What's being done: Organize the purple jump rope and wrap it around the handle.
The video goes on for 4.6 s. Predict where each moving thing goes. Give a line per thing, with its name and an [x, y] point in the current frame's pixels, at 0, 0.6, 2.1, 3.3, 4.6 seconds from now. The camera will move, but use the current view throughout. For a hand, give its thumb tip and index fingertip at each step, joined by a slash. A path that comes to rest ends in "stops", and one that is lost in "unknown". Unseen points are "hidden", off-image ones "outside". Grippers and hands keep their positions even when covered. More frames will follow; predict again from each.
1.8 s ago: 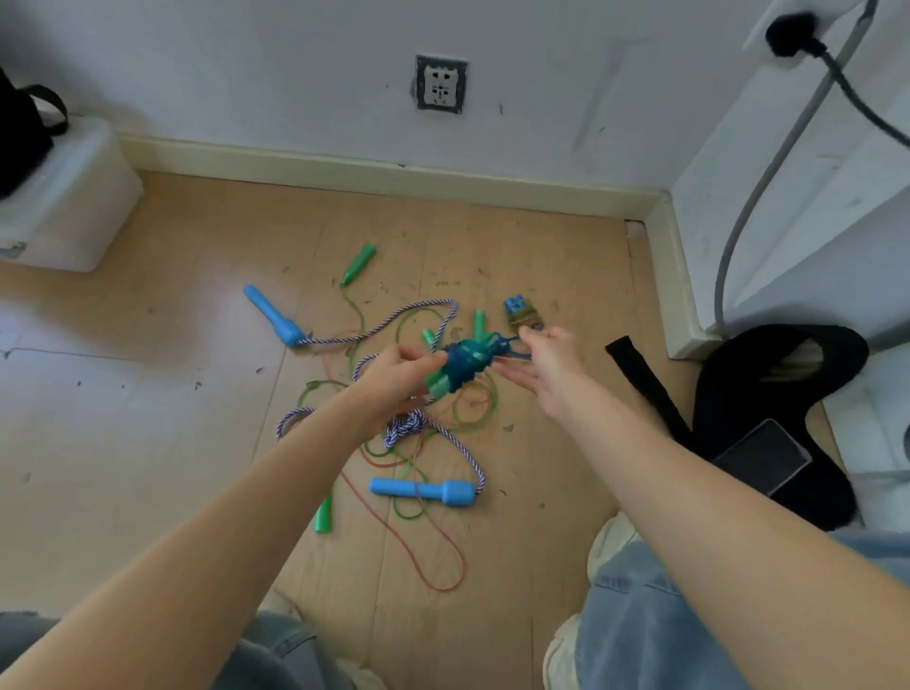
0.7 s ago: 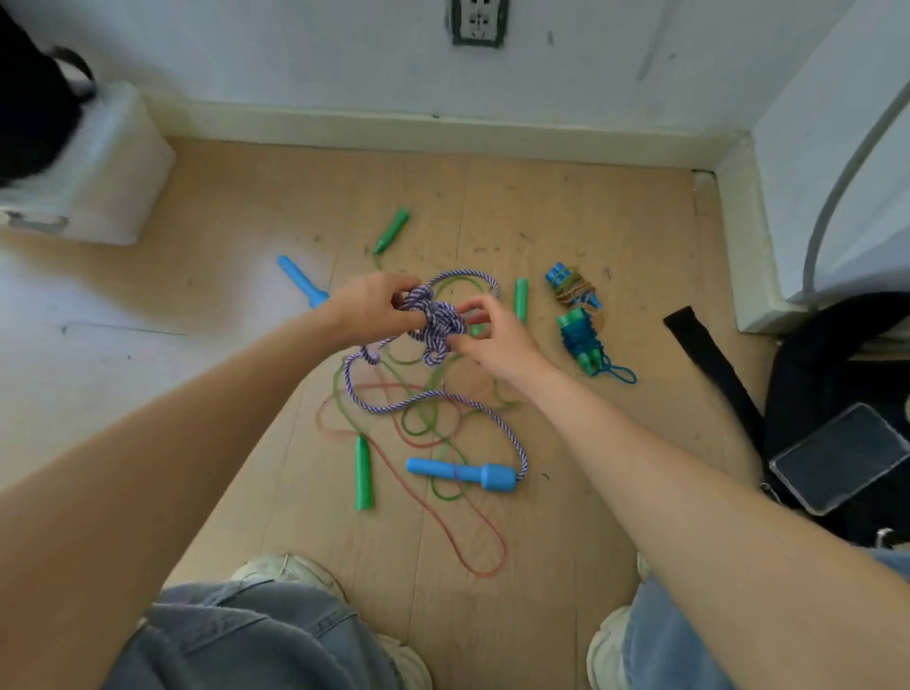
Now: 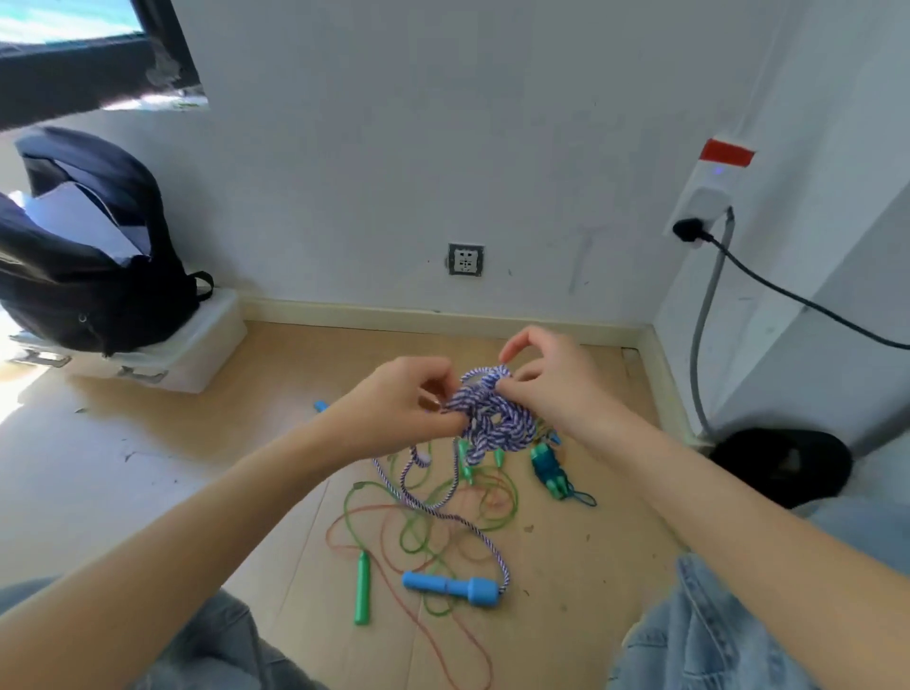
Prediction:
purple striped jump rope with blue handles: [488, 413] [476, 362] [438, 412] [441, 409] [466, 399]
left hand: [464, 418]/[453, 415] [445, 334]/[437, 367] [396, 359]/[406, 376] [385, 343]/[396, 361] [459, 354]/[459, 354]
right hand: [499, 388]/[498, 363] [527, 319]/[558, 327] [486, 396]/[490, 414] [481, 442]/[494, 480] [509, 330]/[508, 320]

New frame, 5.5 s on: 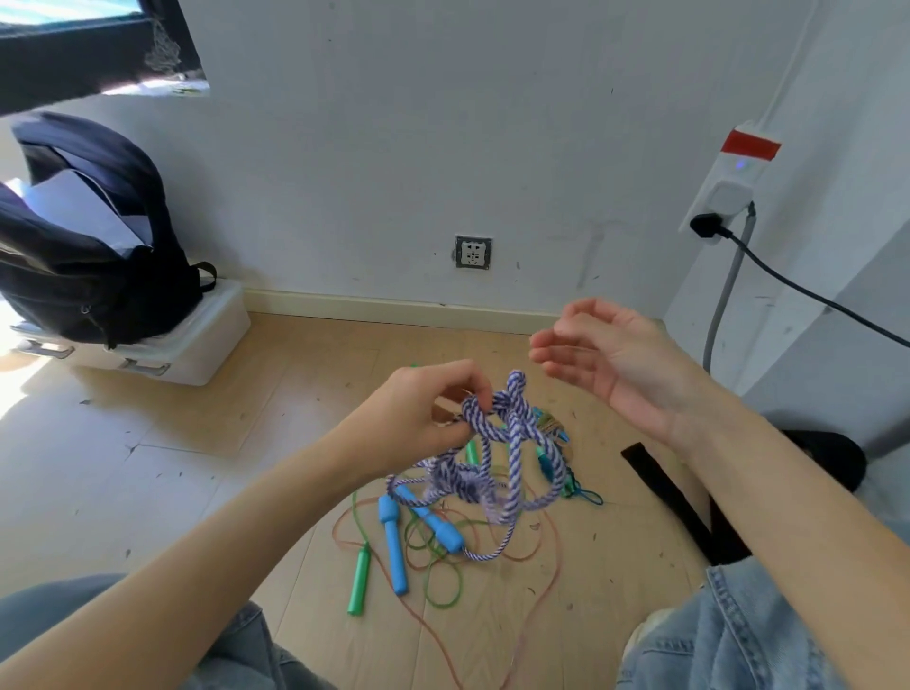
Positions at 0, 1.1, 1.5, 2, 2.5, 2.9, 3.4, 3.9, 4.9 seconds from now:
purple striped jump rope with blue handles: [491, 452] [491, 410] [479, 382] [433, 377] [494, 420] [460, 403] [490, 428] [443, 384] [468, 414]
left hand: [469, 419]/[491, 406] [467, 407]/[467, 401] [435, 340]/[433, 335] [363, 304]/[372, 315] [504, 428]/[511, 416] [393, 335]/[397, 352] [499, 407]/[495, 419] [445, 360]/[458, 371] [456, 369]/[469, 378]
right hand: [548, 327]/[554, 319] [526, 366]/[517, 336] [525, 312]/[529, 332] [499, 342]/[506, 389] [530, 312]/[516, 330] [538, 355]/[531, 370] [552, 314]/[550, 346] [461, 382]/[470, 403] [481, 420]/[489, 395]

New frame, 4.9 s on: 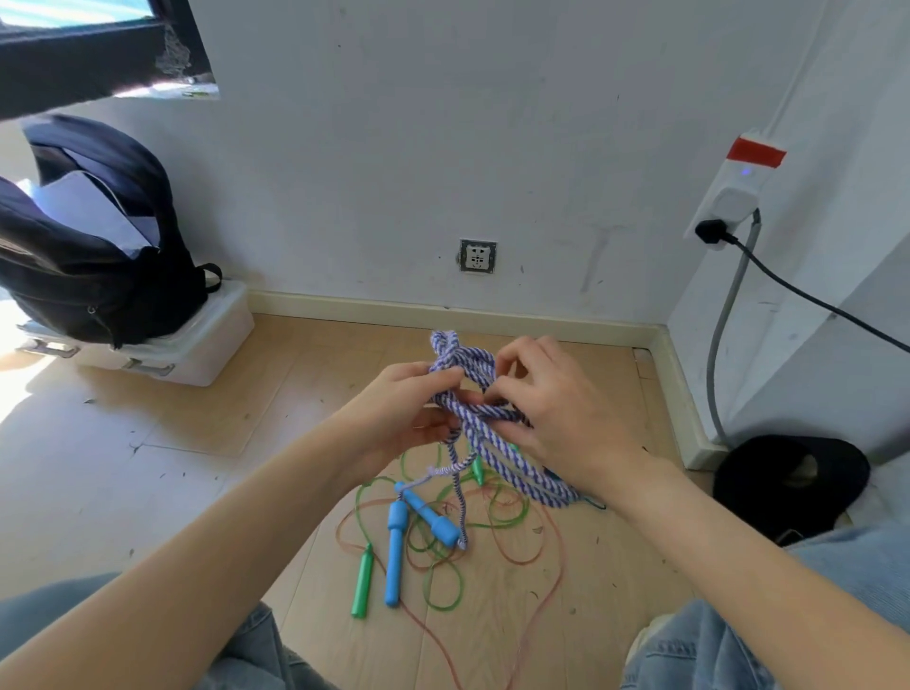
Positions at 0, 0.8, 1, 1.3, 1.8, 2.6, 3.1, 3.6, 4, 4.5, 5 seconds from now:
purple striped jump rope with blue handles: [476, 417] [475, 433] [468, 422] [487, 432] [481, 455] [437, 418] [423, 388] [496, 374] [497, 359] [486, 386] [486, 422]
left hand: [465, 372]/[478, 381] [476, 392]/[478, 405] [481, 393]/[489, 395] [449, 429]/[459, 425] [469, 399]/[477, 427] [412, 413]/[412, 416] [424, 338]/[431, 345] [443, 336]/[446, 356] [414, 323]/[406, 347] [478, 362]/[466, 363] [475, 388]/[487, 388]
right hand: [490, 423]/[497, 398] [490, 409]/[528, 416] [469, 428]/[482, 421] [564, 323]/[548, 346] [491, 394]/[489, 396] [546, 320]/[548, 332] [527, 391]/[528, 397] [536, 355]/[533, 350] [582, 309]/[585, 329] [536, 326]/[507, 353] [496, 396]/[512, 390]

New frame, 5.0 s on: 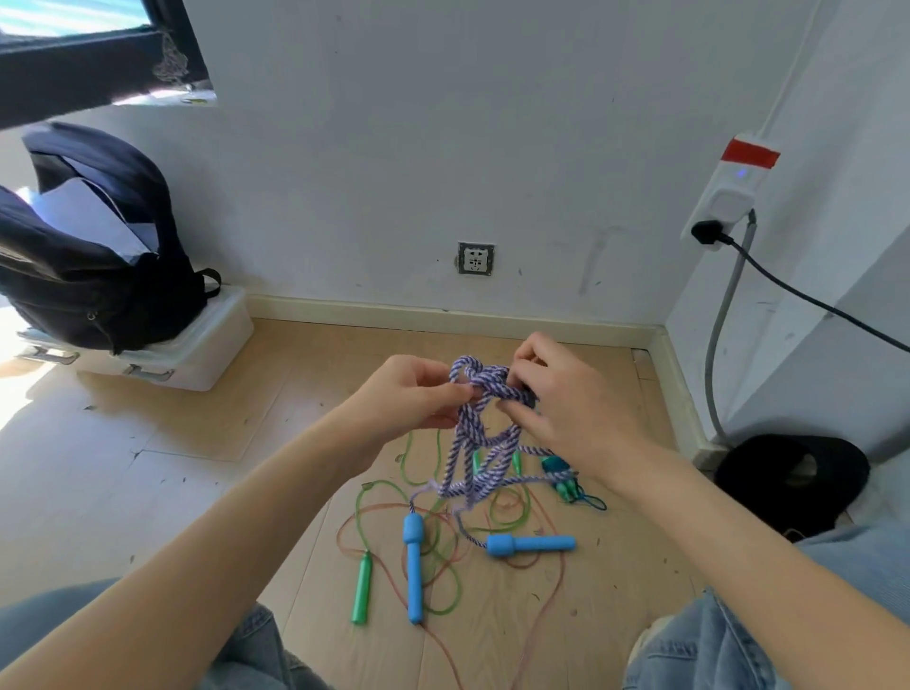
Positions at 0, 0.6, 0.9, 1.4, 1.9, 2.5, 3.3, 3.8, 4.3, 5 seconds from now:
purple striped jump rope with blue handles: [483, 424] [465, 405] [493, 391] [466, 425] [506, 409] [481, 401] [489, 438] [464, 455] [478, 434] [473, 444]
left hand: [472, 390]/[484, 390] [451, 340]/[466, 350] [447, 336]/[445, 341] [462, 366]/[475, 367] [441, 394]/[454, 403] [439, 345]/[456, 348] [465, 444]/[453, 464] [477, 451]/[465, 457] [467, 450]/[453, 447] [437, 458]/[415, 457]
right hand: [493, 398]/[509, 392] [479, 389]/[506, 391] [529, 354]/[539, 371] [489, 393]/[507, 412] [563, 327]/[562, 333] [480, 387]/[498, 383] [571, 338]/[569, 356] [474, 403]/[492, 402] [507, 354]/[505, 364] [578, 320]/[575, 312]

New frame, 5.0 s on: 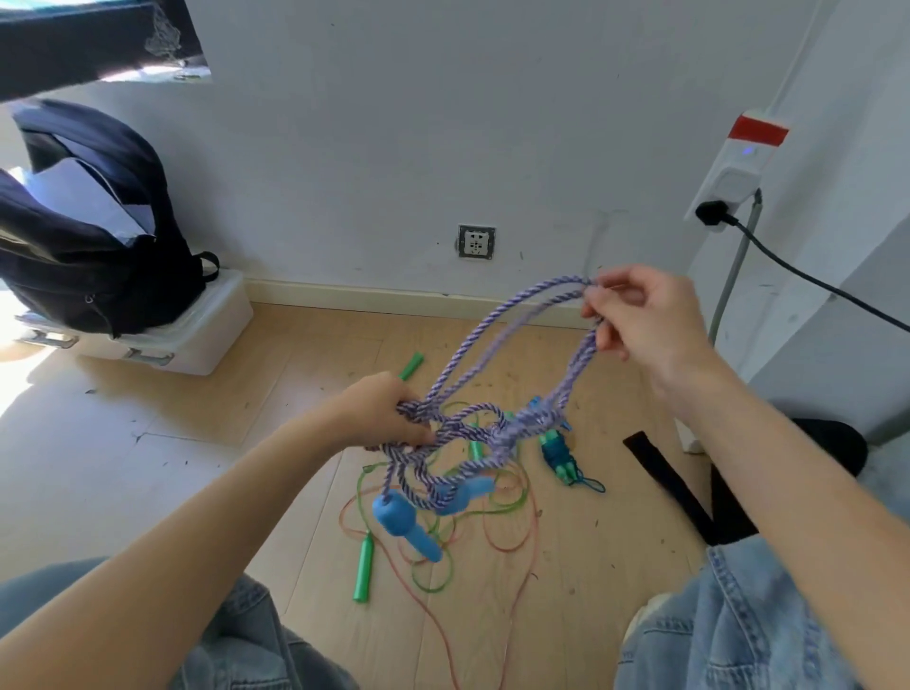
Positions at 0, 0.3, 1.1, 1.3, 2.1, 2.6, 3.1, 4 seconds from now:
purple striped jump rope with blue handles: [473, 424] [454, 466] [478, 420] [450, 392] [472, 426] [487, 422] [465, 441] [458, 493]
left hand: [437, 438]/[415, 438] [479, 441]/[452, 443] [475, 418]/[471, 400] [453, 373]/[444, 373] [457, 338]/[471, 382] [458, 397]/[455, 356] [464, 380]/[453, 318] [489, 442]/[471, 453]
right hand: [580, 300]/[576, 292] [480, 448]/[463, 409] [557, 312]/[547, 316] [549, 356]/[543, 347] [489, 363]/[494, 377] [514, 345]/[509, 359] [495, 354]/[490, 379] [551, 327]/[545, 343]

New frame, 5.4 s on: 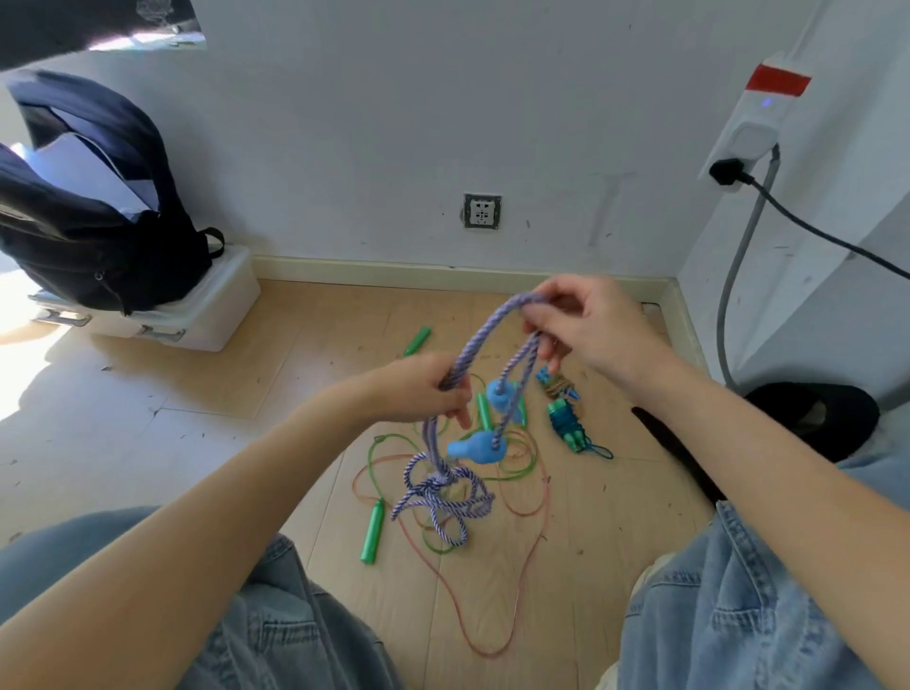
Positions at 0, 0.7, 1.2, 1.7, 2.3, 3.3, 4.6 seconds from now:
purple striped jump rope with blue handles: [452, 458] [453, 445] [462, 427] [546, 343] [460, 350] [457, 367] [489, 314]
left hand: [471, 391]/[467, 402] [490, 384]/[473, 407] [488, 379]/[481, 395] [424, 351]/[425, 352] [439, 291]/[436, 276] [469, 310]/[469, 314] [378, 294]/[392, 298]
right hand: [523, 310]/[522, 314] [531, 387]/[522, 370] [507, 416]/[494, 383] [590, 299]/[574, 311] [525, 305]/[547, 344] [477, 370]/[481, 382] [565, 275]/[556, 295]

